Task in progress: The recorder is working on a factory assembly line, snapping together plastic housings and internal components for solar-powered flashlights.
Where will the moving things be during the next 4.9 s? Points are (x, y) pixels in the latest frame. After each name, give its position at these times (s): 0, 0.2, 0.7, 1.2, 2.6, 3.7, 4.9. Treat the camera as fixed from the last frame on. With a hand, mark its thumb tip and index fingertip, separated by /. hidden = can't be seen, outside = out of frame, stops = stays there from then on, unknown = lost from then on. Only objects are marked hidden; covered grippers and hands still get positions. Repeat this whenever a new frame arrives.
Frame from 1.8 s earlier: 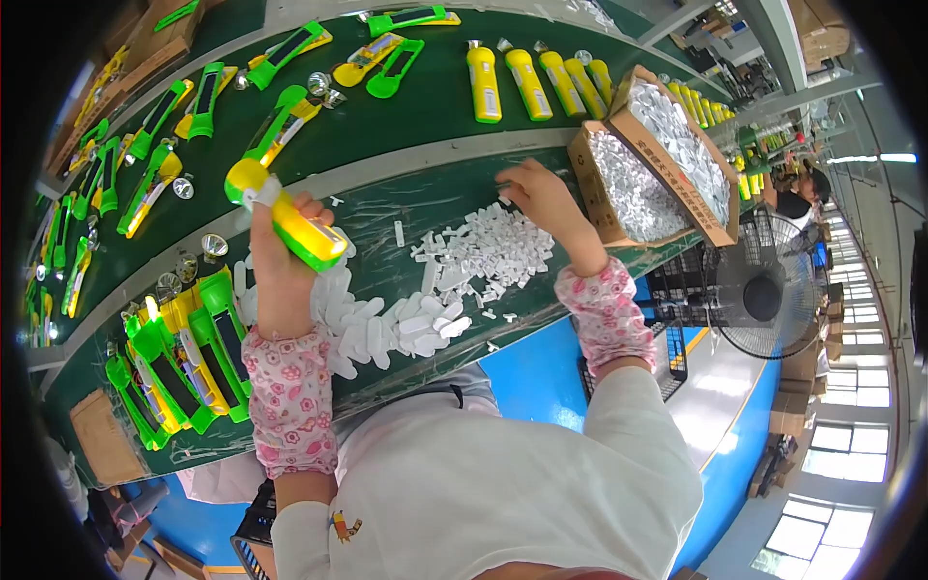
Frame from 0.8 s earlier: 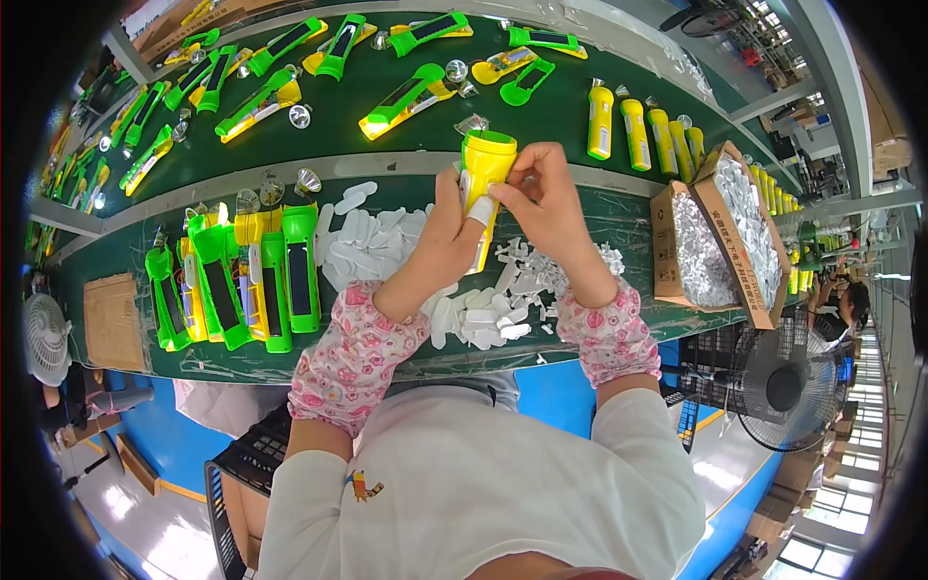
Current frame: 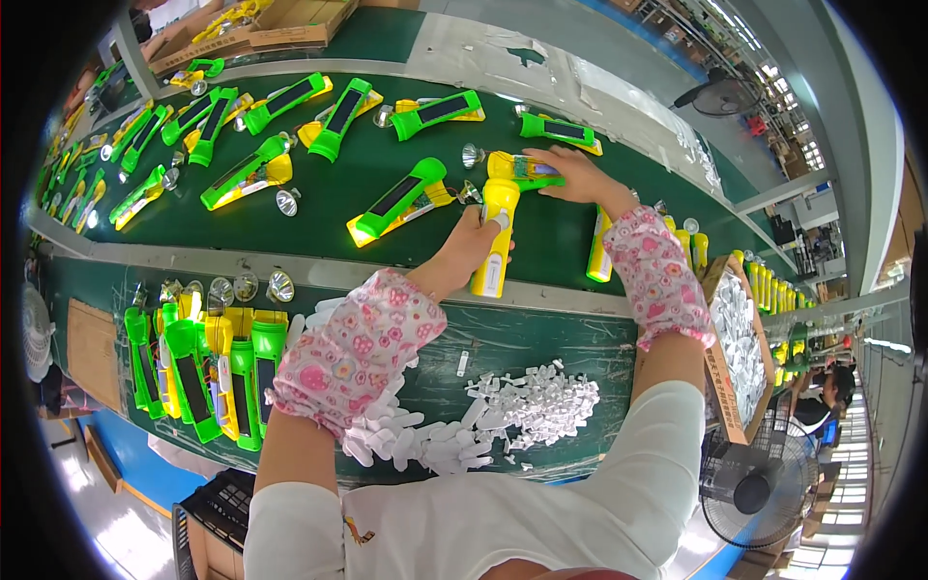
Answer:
yellow and green solar flashlight: (496, 236) (509, 212) (543, 229) stops
yellow and green solar flashlight: (528, 171) (577, 186) (379, 268) (173, 382) (153, 373) stops
yellow and green solar flashlight: (560, 133) (560, 133) (560, 133) (560, 134) (343, 293) (437, 373) (410, 336)
left hand: (508, 220)/(504, 217) (523, 199)/(512, 198) (371, 240)/(391, 231) (176, 368)/(162, 347) (300, 293)/(357, 273) (411, 371)/(429, 337) (388, 311)/(408, 295)
right hand: (553, 195)/(534, 154) (590, 206)/(591, 168) (467, 234)/(464, 206) (587, 151)/(581, 123) (426, 416)/(420, 403) (422, 394)/(426, 373) (433, 398)/(426, 359)

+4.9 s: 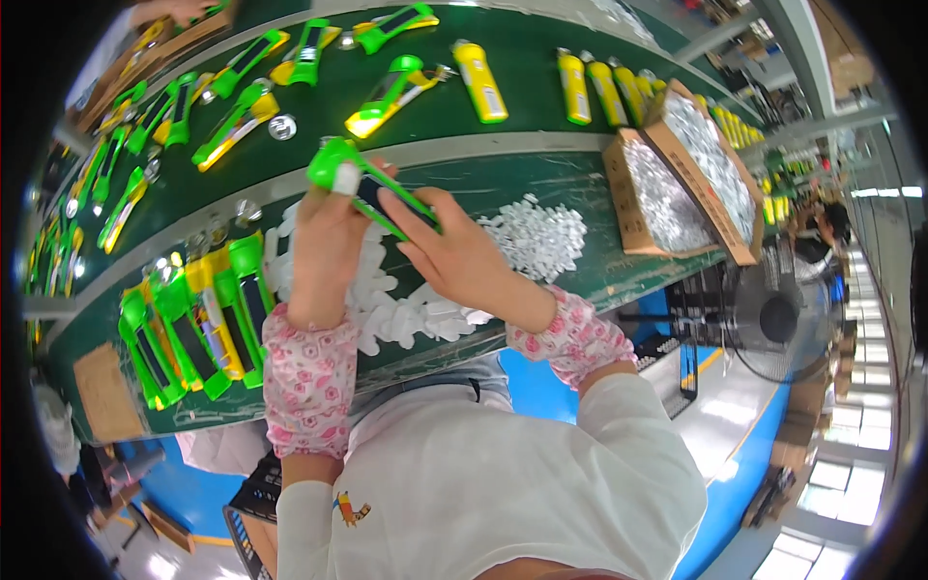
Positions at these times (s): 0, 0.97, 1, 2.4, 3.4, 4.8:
yellow and green solar flashlight: (374, 188) (400, 209) (401, 210) (510, 84) stops
yellow and green solar flashlight: (387, 97) (387, 97) (387, 97) (418, 82) (386, 147) (376, 151)
left hand: (346, 168)/(364, 156) (403, 195)/(407, 177) (406, 197)/(406, 177) (425, 106)/(405, 97) (335, 134)/(382, 110) (357, 137)/(372, 123)
right hand: (414, 246)/(393, 197) (430, 192)/(431, 180) (430, 193)/(430, 180) (457, 115)/(471, 72) (394, 143)/(389, 116) (410, 195)/(398, 141)

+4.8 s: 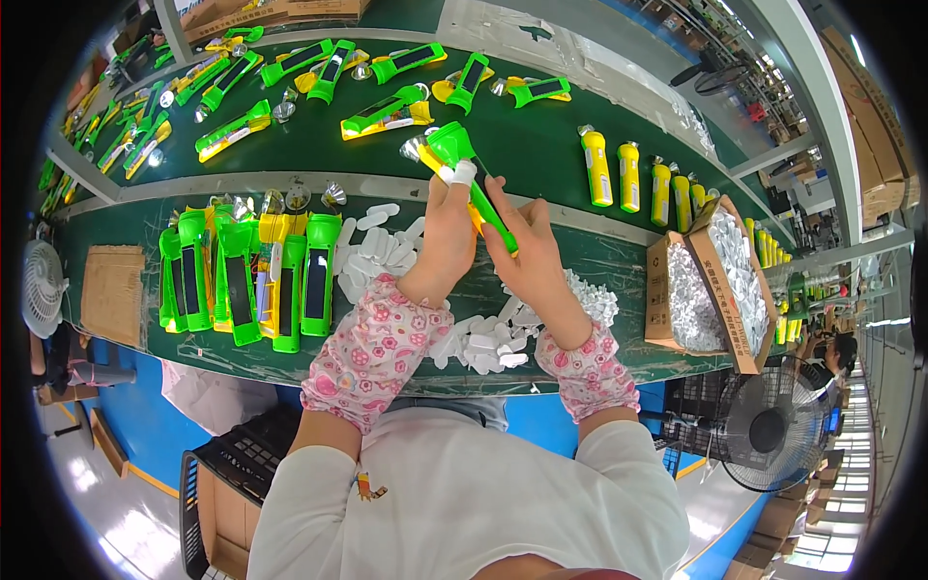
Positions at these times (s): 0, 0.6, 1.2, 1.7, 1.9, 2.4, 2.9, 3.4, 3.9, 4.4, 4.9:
yellow and green solar flashlight: (470, 186) (434, 188) (483, 214) (522, 246) (518, 246) (518, 239) (532, 231) (530, 177) (523, 163) (544, 148) (544, 148)
yellow and green solar flashlight: (539, 91) (539, 91) (539, 91) (539, 91) (539, 91) (539, 91) (539, 91) (539, 91) (572, 89) (512, 132) (359, 171)
small white switch button: hidden hidden hidden (546, 242) (529, 238) (528, 229) hidden hidden hidden hidden hidden
left hand: (461, 168)/(474, 161) (427, 160)/(441, 166) (474, 196)/(489, 192) (519, 226)/(531, 220) (520, 241)/(524, 218) (525, 244)/(520, 215) (527, 245)/(529, 212) (540, 163)/(539, 160) (529, 150)/(519, 146) (503, 138)/(525, 142) (375, 161)/(400, 157)
right hand: (489, 233)/(495, 184) (566, 266)/(565, 251) (542, 282)/(541, 275) (546, 249)/(555, 239) (538, 239)/(542, 233) (535, 234)/(540, 226) (538, 236)/(559, 201) (596, 142)/(601, 127) (582, 120)/(580, 102) (526, 184)/(566, 146) (420, 358)/(398, 325)

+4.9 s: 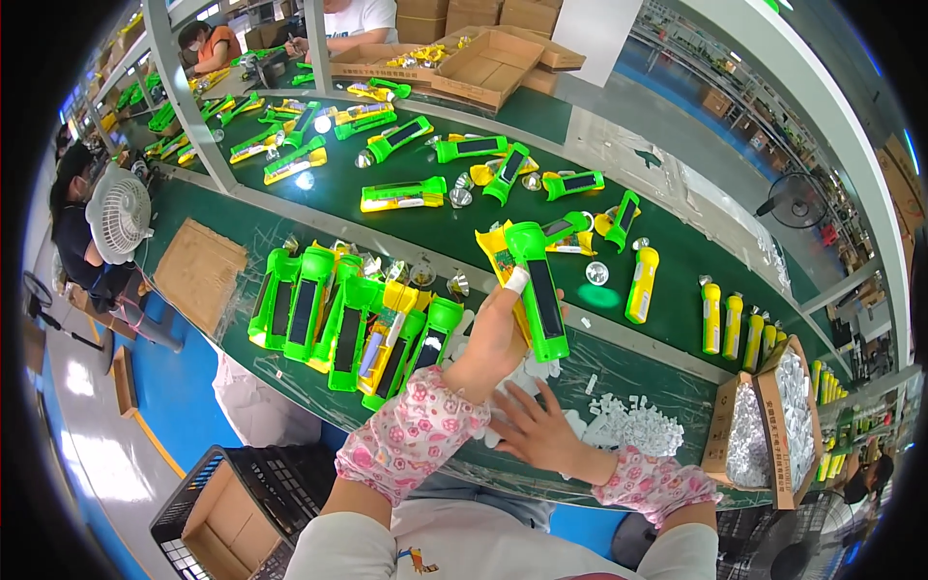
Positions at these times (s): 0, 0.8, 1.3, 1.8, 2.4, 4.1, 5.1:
yellow and green solar flashlight: (531, 287) (630, 336) (641, 364) (634, 351) (608, 336) (614, 348) (606, 358)
white oval plastic cover: hidden (670, 343) (648, 358) (619, 337) (577, 320) hidden hidden
left hand: (520, 270)/(540, 272) (600, 304)/(632, 307) (628, 351)/(639, 333) (613, 342)/(619, 315) (592, 321)/(601, 313) (596, 320)/(600, 308) (589, 324)/(601, 330)
right hand: (499, 453)/(490, 419) (678, 347)/(678, 331) (650, 359)/(670, 335) (628, 373)/(666, 324) (629, 362)/(632, 337) (593, 402)/(611, 361) (619, 407)/(617, 396)

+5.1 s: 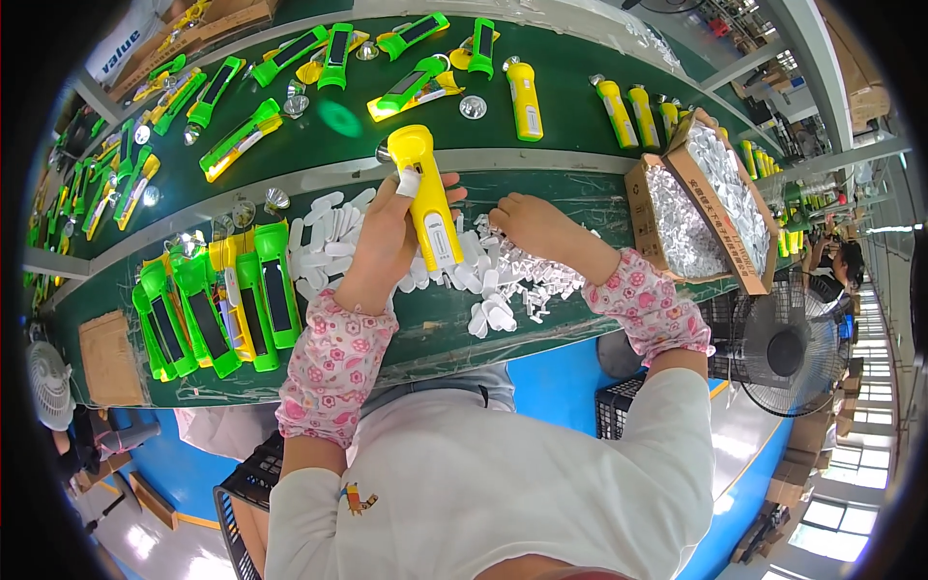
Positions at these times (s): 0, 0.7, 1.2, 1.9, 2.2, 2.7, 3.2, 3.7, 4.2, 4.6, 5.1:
yellow and green solar flashlight: (426, 197) (430, 210) (444, 219) (507, 160) (588, 103) (599, 113) stops
yellow and green solar flashlight: (413, 88) (413, 88) (413, 88) (413, 88) (449, 80) (461, 123) (346, 172) (361, 168) (406, 184) (375, 184) (384, 179)
white oval plastic cover: hidden hidden hidden hidden hidden hidden hidden (458, 161) (420, 174) (407, 170) (376, 168)
left hand: (405, 167)/(433, 165) (419, 187)/(439, 177) (460, 226)/(451, 194) (503, 143)/(506, 136) (440, 113)/(422, 87) (443, 132)/(429, 113) (345, 164)/(366, 164) (348, 154)/(383, 145) (387, 164)/(430, 144) (390, 174)/(414, 151) (392, 160)/(397, 144)
right hand: (510, 234)/(501, 223) (506, 240)/(494, 227) (475, 211)/(474, 199) (501, 211)/(520, 153) (583, 119)/(600, 108) (497, 107)/(500, 94) (410, 191)/(402, 180) (469, 167)/(461, 157) (425, 169)/(419, 134) (441, 187)/(454, 121) (464, 185)/(450, 151)

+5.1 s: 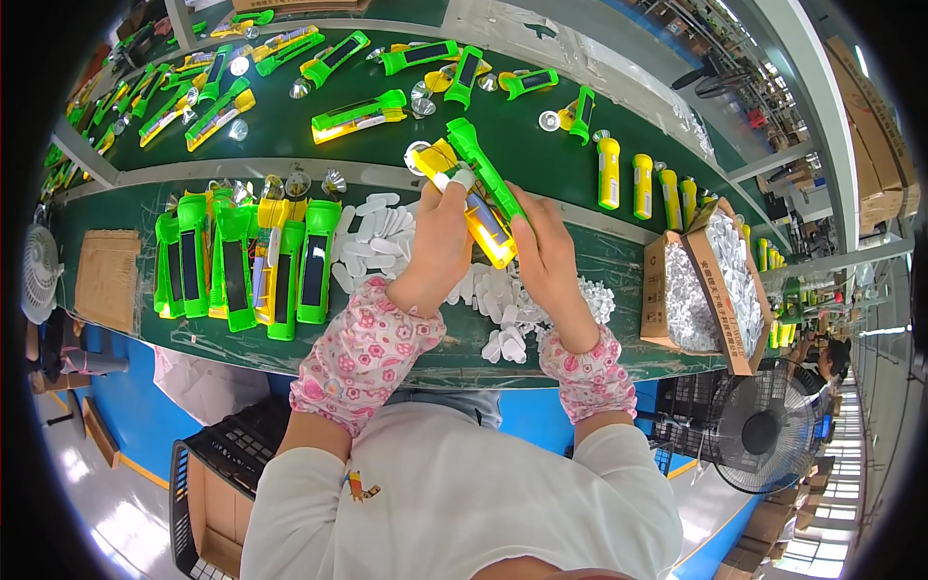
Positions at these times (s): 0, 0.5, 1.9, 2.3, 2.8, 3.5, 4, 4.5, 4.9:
yellow and green solar flashlight: (477, 193) (471, 193) (511, 233) (508, 232) (539, 240) (532, 146) (536, 147) stops
yellow and green solar flashlight: (580, 113) (580, 113) (580, 113) (580, 113) (580, 113) (599, 133) (569, 149) (468, 188) (467, 192)
left hand: (460, 180)/(466, 167) (450, 175)/(468, 168) (510, 225)/(509, 203) (507, 246)/(497, 207) (530, 255)/(529, 214) (541, 137)/(533, 137) (549, 142)/(556, 149) (444, 155)/(468, 153) (426, 171)/(461, 156)
right hand: (520, 220)/(515, 187) (500, 239)/(501, 199) (531, 226)/(533, 215) (518, 233)/(535, 214) (541, 244)/(561, 195) (611, 125)/(600, 114) (581, 182)/(593, 149) (492, 283)/(504, 274) (489, 278)/(504, 272)

